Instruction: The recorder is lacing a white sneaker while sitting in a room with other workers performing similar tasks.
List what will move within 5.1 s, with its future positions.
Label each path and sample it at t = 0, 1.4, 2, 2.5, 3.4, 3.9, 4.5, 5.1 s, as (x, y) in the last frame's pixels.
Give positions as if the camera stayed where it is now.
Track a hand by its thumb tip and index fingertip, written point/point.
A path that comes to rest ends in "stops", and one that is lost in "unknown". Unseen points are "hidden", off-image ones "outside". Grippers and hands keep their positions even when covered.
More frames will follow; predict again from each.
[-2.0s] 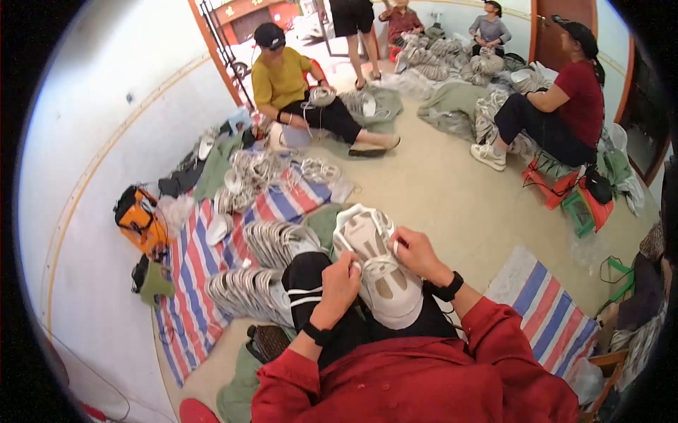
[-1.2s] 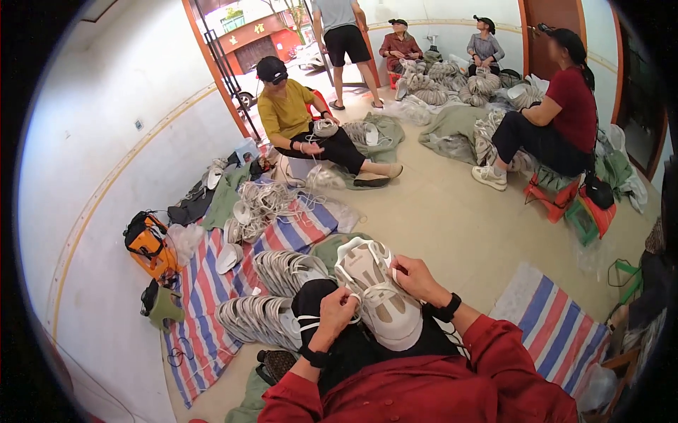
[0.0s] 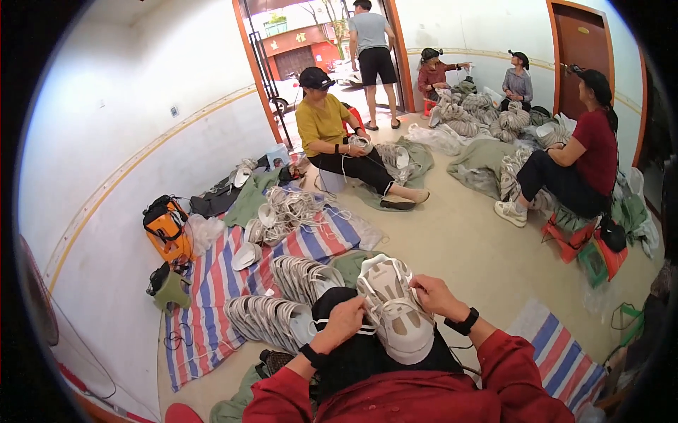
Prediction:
left hand: (363, 310)/(364, 305) (370, 308)/(376, 306) (372, 308)/(374, 306) (372, 308)/(376, 306) (372, 308)/(377, 306) (375, 309)/(378, 306) (383, 302)/(378, 302) (398, 318)/(395, 315)
right hand: (417, 288)/(414, 286) (404, 292)/(404, 291) (408, 290)/(408, 288) (405, 290)/(403, 287) (405, 291)/(405, 289) (410, 292)/(408, 291) (403, 292)/(404, 290) (384, 294)/(389, 293)

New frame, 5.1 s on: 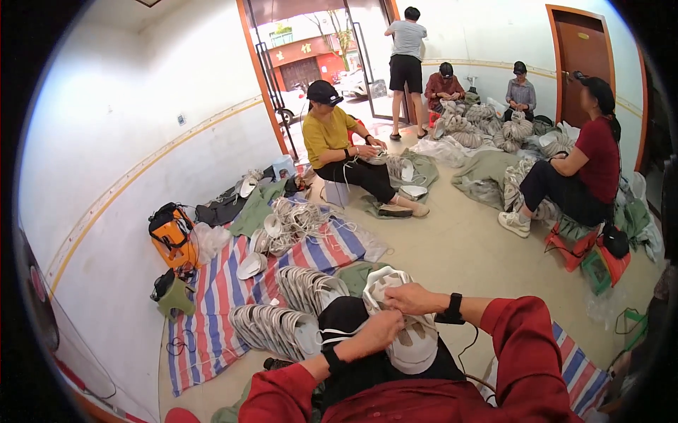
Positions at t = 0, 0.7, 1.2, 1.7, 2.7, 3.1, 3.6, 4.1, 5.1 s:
white shoelace: (404, 316) (384, 312) (398, 308) stops
left hand: (402, 325)/(399, 322) (446, 396)/(443, 391) (384, 212)/(381, 207) (375, 318)/(375, 313) (261, 340)/(260, 338) (238, 336)/(236, 335) (357, 325)/(357, 317) (389, 315)/(386, 314) (383, 330)/(385, 316)
right hand: (388, 302)/(393, 301) (390, 289)/(389, 288) (423, 322)/(427, 317) (444, 297)/(442, 292) (420, 294)/(419, 298) (417, 301)/(419, 300) (416, 293)/(417, 290) (404, 297)/(405, 294) (523, 214)/(520, 213)

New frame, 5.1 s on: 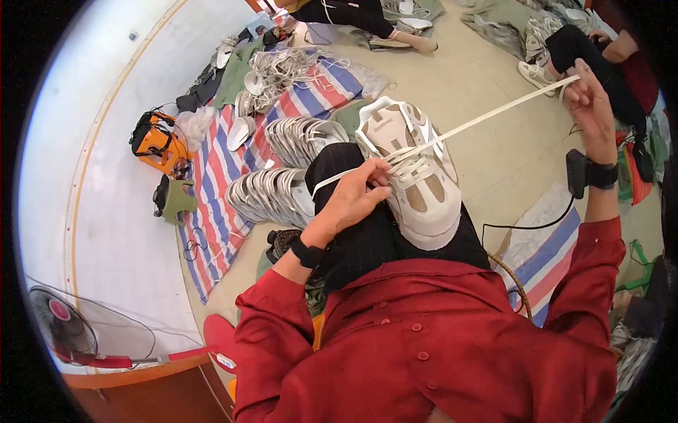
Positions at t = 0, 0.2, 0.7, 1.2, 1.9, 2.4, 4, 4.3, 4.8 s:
left hand: (387, 192)/(389, 171) (389, 192)/(389, 163) (382, 191)/(382, 166) (374, 173)/(380, 154) (374, 180)/(382, 160) (364, 178)/(375, 164) (357, 195)/(369, 181) (364, 204)/(376, 227) (285, 166)/(300, 179)
right hand: (580, 69)/(575, 66) (584, 54)/(583, 55) (508, 32)/(506, 34) (441, 145)/(440, 141) (428, 154)/(421, 146) (430, 154)/(430, 148) (435, 157)/(438, 152) (435, 159)/(436, 154) (431, 156)/(433, 150)

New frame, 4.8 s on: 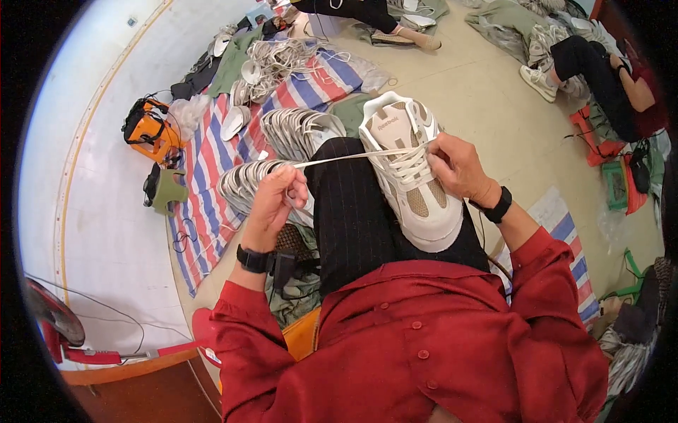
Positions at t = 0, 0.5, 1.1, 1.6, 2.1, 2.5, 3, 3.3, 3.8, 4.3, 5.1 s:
white and beige sneaker upper: (412, 172) (416, 172) (415, 173) (417, 172) (418, 171) (417, 170) (415, 168) (415, 161) (412, 158) (412, 157) (420, 158)
white shoelace: (408, 159) (408, 160) (409, 162) (410, 160) (411, 161) (412, 155) (423, 158) (426, 150) stops
left hand: (281, 163)/(296, 177) (322, 167)/(322, 147) (364, 166)/(365, 163) (345, 175)/(345, 177) (338, 184)/(335, 184) (338, 183)/(335, 184) (328, 188)/(328, 190) (317, 184)/(319, 186) (304, 194)/(307, 194) (313, 206)/(309, 198) (265, 197)/(263, 199)
right hand: (433, 158)/(435, 152) (429, 148)/(426, 141) (438, 174)/(438, 170) (450, 136)/(448, 135) (446, 124)/(453, 124) (448, 122)/(455, 122) (455, 134)/(458, 133) (464, 134)/(468, 134) (494, 155)/(496, 157) (491, 168)/(494, 164) (526, 167)/(519, 170)

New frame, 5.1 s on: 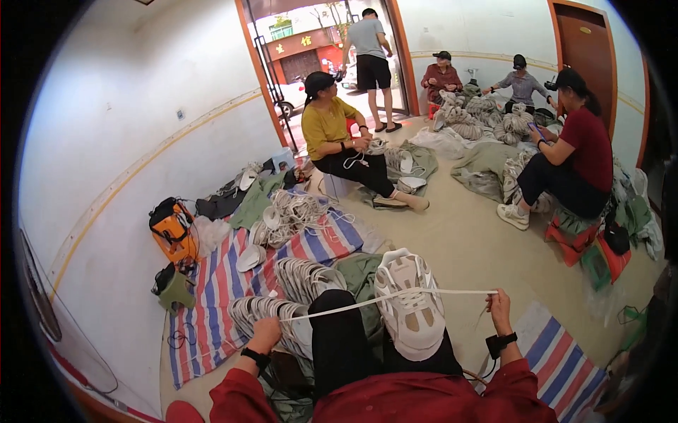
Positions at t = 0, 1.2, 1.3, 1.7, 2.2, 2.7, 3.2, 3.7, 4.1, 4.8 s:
left hand: (277, 324)/(275, 326) (243, 333)/(242, 335) (243, 333)/(242, 336) (235, 340)/(233, 341) (230, 335)/(230, 335) (232, 334)/(229, 332) (234, 336)/(232, 338) (238, 341)/(237, 340) (290, 295)/(291, 290) (383, 293)/(387, 292)
right hand: (494, 291)/(489, 296) (520, 319)/(514, 320) (520, 322)/(515, 322) (524, 326)/(521, 328) (537, 341)/(535, 342) (540, 345)/(541, 345) (547, 346)/(548, 343) (540, 336)/(541, 335) (472, 282)/(469, 279) (434, 284)/(431, 285)

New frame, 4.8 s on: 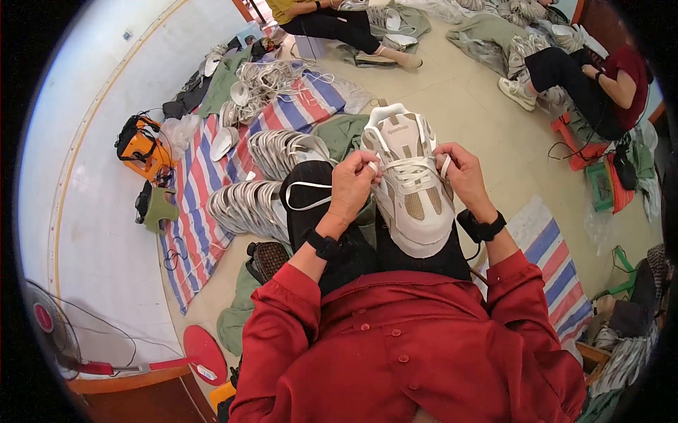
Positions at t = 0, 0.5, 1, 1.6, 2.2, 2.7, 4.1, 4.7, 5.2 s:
white and beige sneaker upper: (410, 180) (410, 181) (411, 180) (414, 182) (407, 181) (406, 165) (411, 170) (408, 175) (406, 168)
left hand: (373, 164)/(378, 163) (375, 166)/(378, 163) (377, 168)/(380, 166) (379, 167)/(381, 164) (382, 165)/(384, 154) (385, 159)/(389, 148) (385, 165)/(390, 151) (374, 169)/(381, 159) (379, 163)/(383, 156)
right hand: (440, 155)/(435, 155) (438, 155)/(435, 153) (444, 152)/(436, 148) (436, 150)/(429, 144) (435, 158)/(428, 152) (429, 148)/(422, 141) (430, 149)/(427, 146) (431, 154)/(426, 148) (426, 150)/(422, 143)

